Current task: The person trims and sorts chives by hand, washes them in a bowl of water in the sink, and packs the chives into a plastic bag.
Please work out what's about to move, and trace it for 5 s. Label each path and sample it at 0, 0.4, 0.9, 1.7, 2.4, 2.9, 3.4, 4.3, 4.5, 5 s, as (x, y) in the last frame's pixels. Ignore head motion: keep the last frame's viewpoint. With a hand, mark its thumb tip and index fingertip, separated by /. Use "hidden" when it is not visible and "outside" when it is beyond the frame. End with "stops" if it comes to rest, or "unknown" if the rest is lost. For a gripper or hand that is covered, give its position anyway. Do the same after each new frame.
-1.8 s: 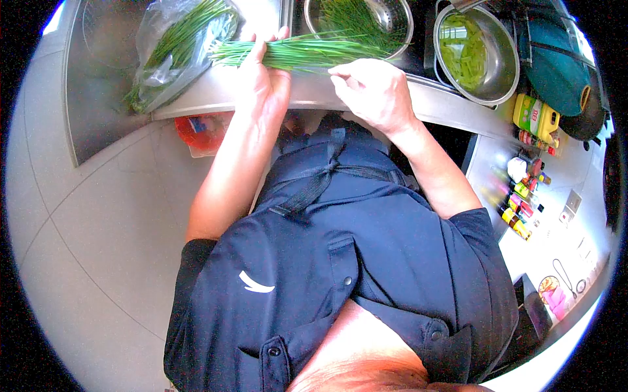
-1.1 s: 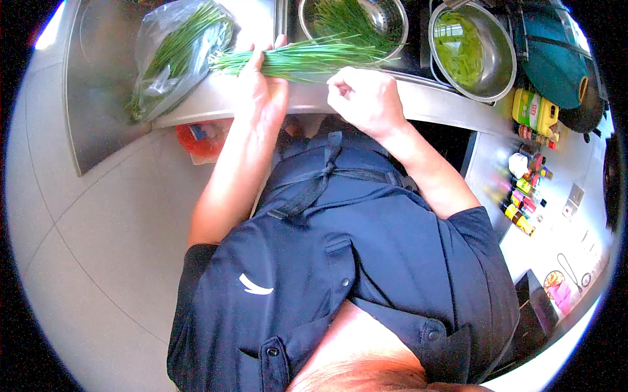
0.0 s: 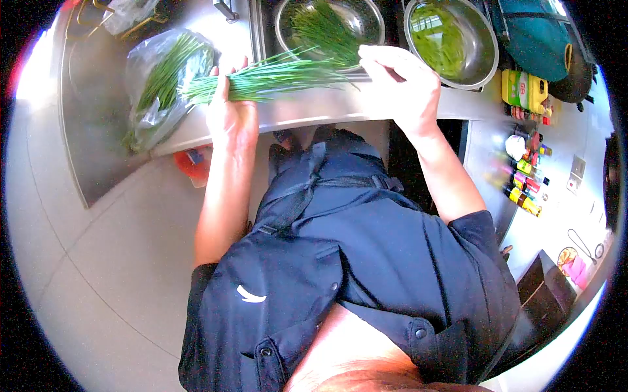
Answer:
bunch of green chives: (260, 81) (260, 81) (264, 83) (259, 83) (269, 85) (314, 41) (330, 34) (330, 34) (330, 34) hidden
left hand: (221, 76)/(217, 67) (223, 75)/(219, 65) (224, 76)/(222, 67) (221, 76)/(217, 66) (238, 73)/(233, 63) (300, 17)/(292, 12) (304, 54)/(302, 51) (211, 225)/(212, 215) (207, 222)/(209, 212) (195, 200)/(196, 189)
right hand: (366, 66)/(365, 55) (348, 68)/(348, 64) (356, 47)/(356, 45) (345, 70)/(342, 59) (346, 64)/(342, 65) (419, 68)/(413, 68) (367, 84)/(364, 83) (217, 162)/(216, 160) (210, 167)/(208, 164) (159, 83)/(143, 77)

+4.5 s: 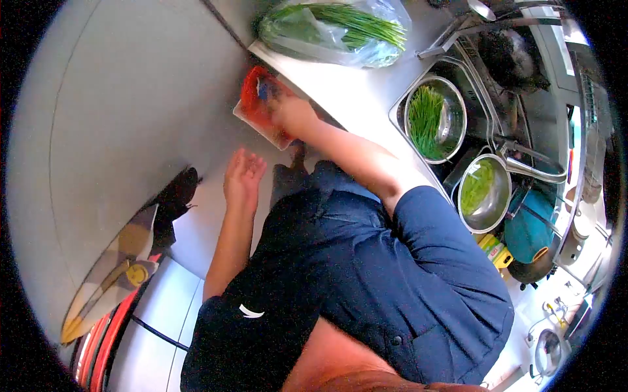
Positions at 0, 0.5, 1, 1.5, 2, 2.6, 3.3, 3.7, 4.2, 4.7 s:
bunch of green chives: hidden (334, 17) (330, 17) (337, 1) (334, 0) outside outside outside outside outside
left hand: (239, 156)/(243, 149) (263, 130)/(269, 121) (264, 127)/(269, 119) (260, 128)/(267, 121) (369, 92)/(365, 56) (379, 88)/(382, 64) (384, 56)/(372, 36) (379, 70)/(378, 53) (377, 71)/(378, 60) (377, 74)/(376, 69)
right hand: (279, 114)/(278, 111) (376, 32)/(378, 13) (379, 37)/(378, 24) (378, 15)/(387, 9) (389, 25)/(390, 19) (398, 28)/(398, 20) (386, 42)/(383, 29) (401, 33)/(400, 24) (411, 38)/(405, 26) (410, 42)/(399, 22)

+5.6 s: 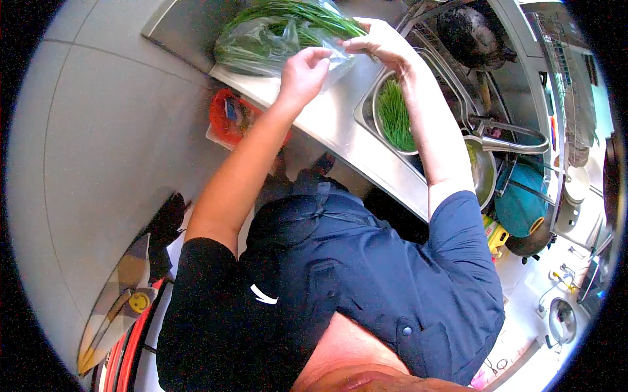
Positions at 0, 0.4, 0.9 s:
right hand: (347, 48)/(338, 33) (337, 50)/(333, 41) (333, 55)/(331, 45)

